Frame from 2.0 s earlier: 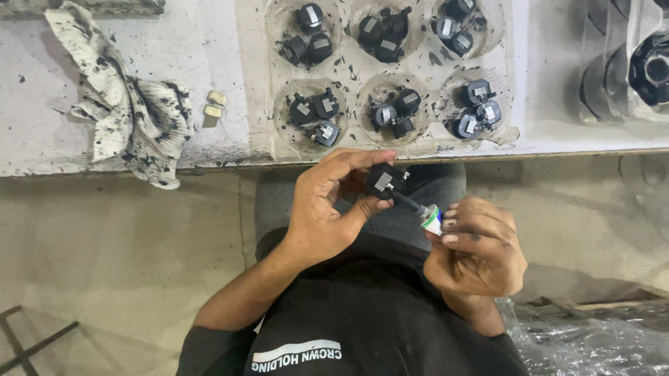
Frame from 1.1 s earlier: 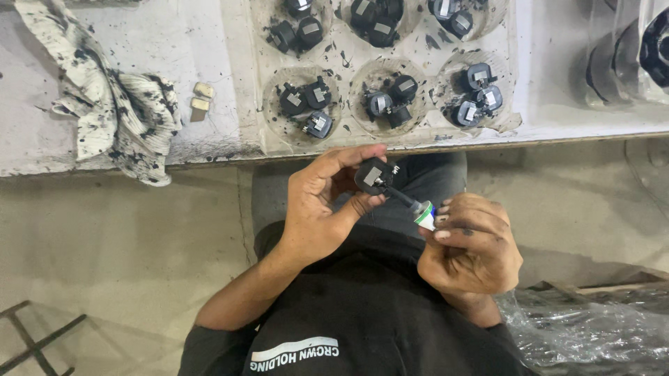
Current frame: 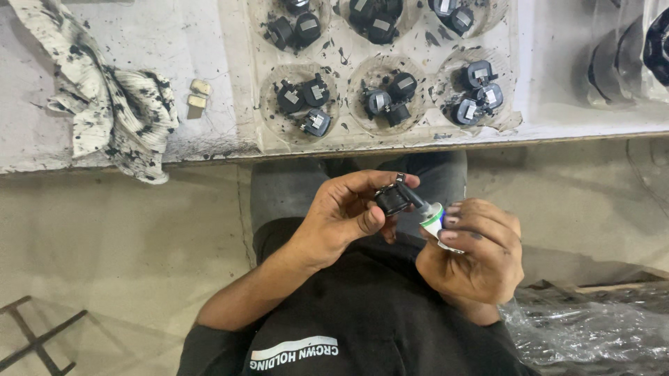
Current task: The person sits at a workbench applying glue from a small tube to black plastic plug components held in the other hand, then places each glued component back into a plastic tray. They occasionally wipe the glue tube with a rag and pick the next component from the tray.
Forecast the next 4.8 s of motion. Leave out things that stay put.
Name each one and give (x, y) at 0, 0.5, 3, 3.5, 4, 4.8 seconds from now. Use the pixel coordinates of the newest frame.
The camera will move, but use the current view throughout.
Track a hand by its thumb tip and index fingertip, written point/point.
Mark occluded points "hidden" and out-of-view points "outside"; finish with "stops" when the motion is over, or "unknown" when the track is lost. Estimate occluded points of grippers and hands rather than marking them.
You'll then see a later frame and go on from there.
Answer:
small glue tube with nozzle: (433, 218) (431, 222) (444, 181) (438, 185) (458, 177) (446, 224)
black plastic plug component: hidden hidden hidden hidden (336, 95) (374, 184)
right hand: (425, 214)/(449, 232) (431, 214)/(450, 233) (439, 183)/(463, 183) (437, 195)/(468, 183) (455, 183)/(478, 180) (439, 222)/(472, 230)

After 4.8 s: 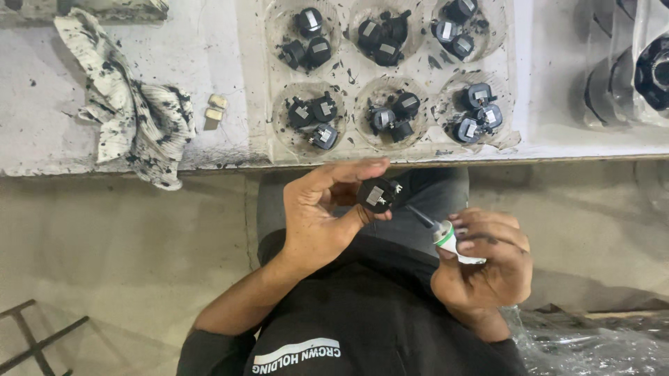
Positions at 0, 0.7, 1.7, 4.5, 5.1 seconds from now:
small glue tube with nozzle: (446, 236) (438, 236) (435, 235) (479, 202) (479, 202)
black plastic plug component: (377, 195) (391, 198) (395, 200) hidden hidden
left hand: (384, 204)/(378, 169) (387, 214)/(396, 171) (396, 219)/(402, 177) unknown
right hand: (439, 233)/(471, 243) (437, 230)/(458, 242) (434, 232)/(456, 239) (481, 203)/(498, 210) (483, 207)/(511, 207)

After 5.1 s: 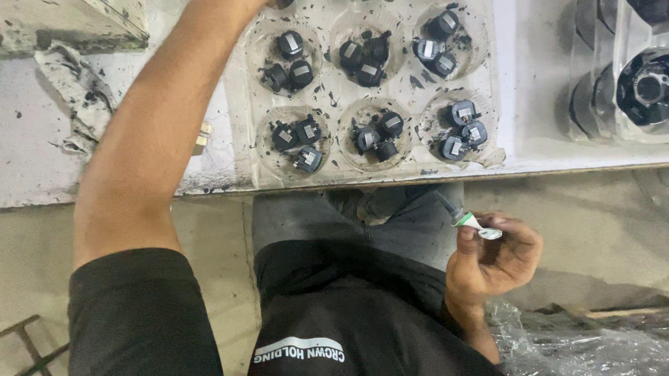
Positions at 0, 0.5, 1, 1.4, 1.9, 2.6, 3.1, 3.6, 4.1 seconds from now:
small glue tube with nozzle: (466, 220) (469, 213) (436, 245) (403, 268) (406, 265) (407, 263) (435, 247) (422, 262) (422, 262)
black plastic plug component: hidden (286, 56) (348, 196) (361, 218) (363, 224) (363, 221) (373, 230) (378, 240) (376, 239)
left hand: (280, 27)/(280, 6) (290, 68)/(270, 44) (355, 216)/(335, 178) (351, 230)/(361, 194) (356, 237)/(365, 198) (364, 237)/(366, 196) (362, 246)/(377, 210) (363, 251)/(386, 225) (358, 249)/(386, 225)
right hand: (469, 226)/(498, 225) (466, 220)/(490, 221) (428, 249)/(455, 256) (398, 269)/(413, 285) (416, 259)/(417, 278) (420, 258)/(421, 275) (426, 262)/(472, 245) (424, 259)/(443, 268) (422, 260)/(436, 268)

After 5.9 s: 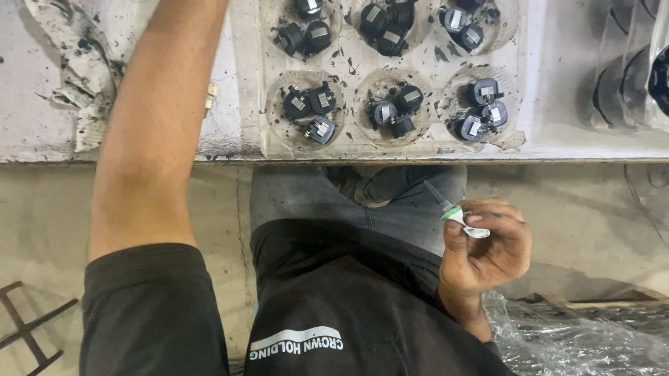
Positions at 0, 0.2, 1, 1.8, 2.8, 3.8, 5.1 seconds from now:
small glue tube with nozzle: (454, 215) (476, 210) (457, 195) (433, 240) (432, 239) (440, 234) (448, 223)
black plastic plug component: hidden hidden hidden (383, 198) (385, 199) (400, 212) hidden
right hand: (454, 216)/(478, 221) (470, 217)/(493, 223) (453, 205)/(488, 199) (431, 236)/(453, 244) (431, 245)/(450, 249) (441, 230)/(459, 241) (442, 227)/(468, 234)

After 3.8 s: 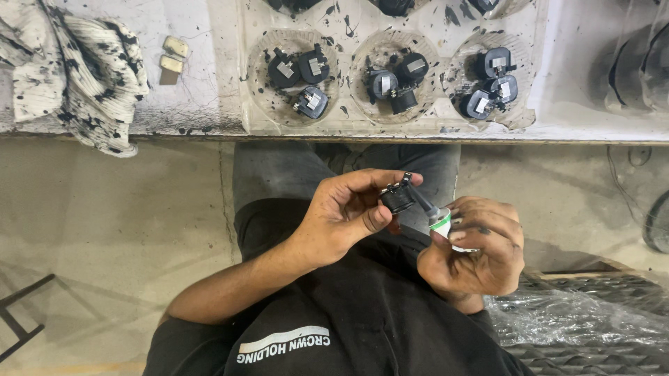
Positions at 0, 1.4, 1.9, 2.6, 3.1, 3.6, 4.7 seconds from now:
small glue tube with nozzle: (440, 221) (448, 210) (449, 196) (458, 218) (429, 231) (428, 230) (438, 223)
black plastic plug component: hidden hidden hidden (284, 62) (378, 181) (380, 188) (394, 200)
right hand: (440, 217)/(460, 229) (442, 213)/(470, 222) (436, 200)/(467, 211) (452, 232)/(487, 223) (424, 227)/(453, 235) (429, 222)/(447, 233) (440, 219)/(461, 232)

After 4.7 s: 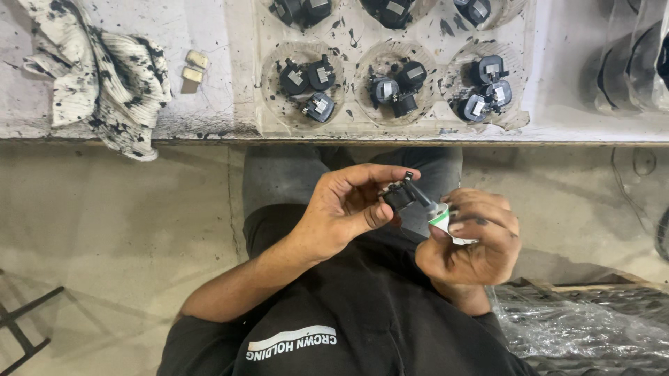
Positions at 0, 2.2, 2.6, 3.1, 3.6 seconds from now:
small glue tube with nozzle: (440, 217) (463, 205) (483, 187) (473, 193) (469, 207)
black plastic plug component: (286, 7) (286, 7) (289, 4) (303, 28) (375, 165)
left hand: (390, 210)/(404, 173) (289, 5)/outside (294, 17)/outside (314, 35)/(318, 17) (379, 185)/(362, 147)
right hand: (442, 213)/(462, 225) (467, 216)/(484, 214) (487, 201)/(505, 189) (475, 199)/(490, 193) (463, 216)/(493, 211)

